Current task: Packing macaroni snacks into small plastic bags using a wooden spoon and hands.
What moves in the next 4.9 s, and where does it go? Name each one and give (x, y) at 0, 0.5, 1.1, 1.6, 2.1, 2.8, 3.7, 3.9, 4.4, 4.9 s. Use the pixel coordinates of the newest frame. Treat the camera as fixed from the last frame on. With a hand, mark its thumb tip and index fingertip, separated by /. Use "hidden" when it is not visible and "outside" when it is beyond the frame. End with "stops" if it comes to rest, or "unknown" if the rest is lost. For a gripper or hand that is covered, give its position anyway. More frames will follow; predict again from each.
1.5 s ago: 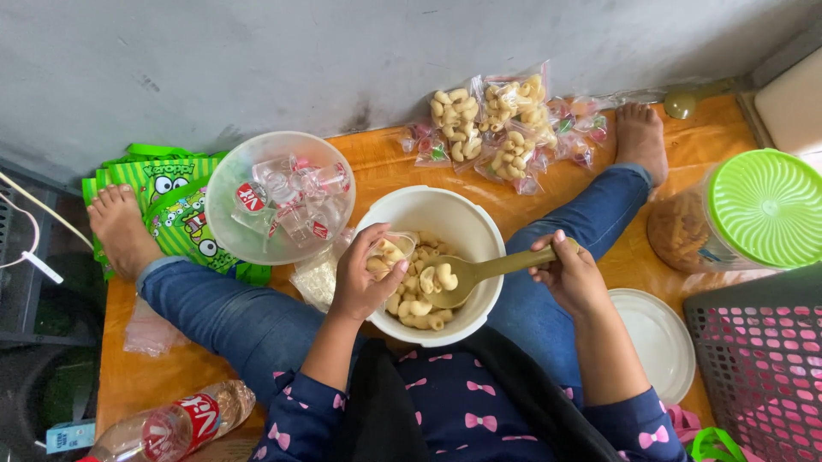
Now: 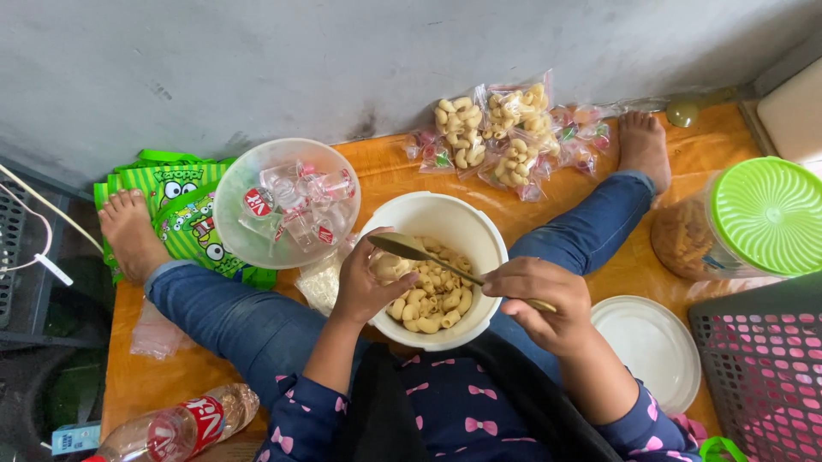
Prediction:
olive-brown wooden spoon: (450, 267) (444, 285) (438, 306) stops
small clear plastic bag of macaroni: (390, 264) (395, 261) (414, 265) (427, 264) (427, 262) (416, 282) (413, 273) stops
left hand: (418, 276)/(389, 227) (403, 260)/(399, 239) (378, 262)/(415, 219) (445, 298)/(430, 252) (436, 280)/(427, 243) (411, 246)/(427, 234) (419, 253)/(415, 251) (411, 251)/(409, 245) (434, 278)/(418, 244) (426, 268)/(414, 248)
right hand: (498, 305)/(480, 291) (424, 287)/(424, 251) (423, 272)/(423, 254) (447, 260)/(436, 235) (441, 258)/(435, 248) (422, 269)/(413, 250) (439, 247)/(439, 240) (432, 254)/(439, 238) (430, 257)/(431, 249) (417, 286)/(417, 242)

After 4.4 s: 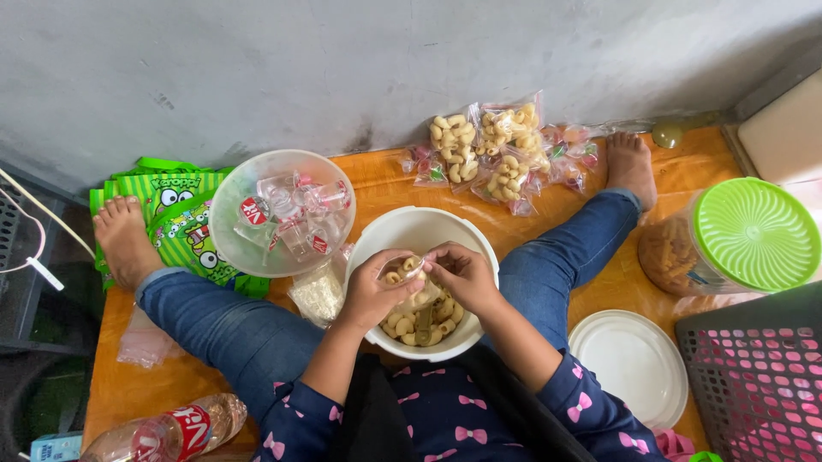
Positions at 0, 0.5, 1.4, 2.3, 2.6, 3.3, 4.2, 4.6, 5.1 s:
small clear plastic bag of macaroni: (405, 280) (404, 283) (410, 288) (405, 280) (402, 282) (407, 287) (417, 283) (415, 283) (418, 289)
left hand: (425, 288)/(411, 254) (418, 278)/(407, 258) (419, 268)/(404, 258) (397, 253)/(401, 257) (392, 255)/(395, 256) (406, 262)/(409, 266) (410, 261)/(415, 256) (403, 259)/(409, 259) (412, 268)/(414, 266)
right hand: (422, 267)/(424, 259) (409, 296)/(410, 253) (420, 274)/(424, 271) (423, 264)/(426, 262) (422, 270)/(425, 265) (417, 276)/(420, 270) (423, 269)/(425, 267) stops

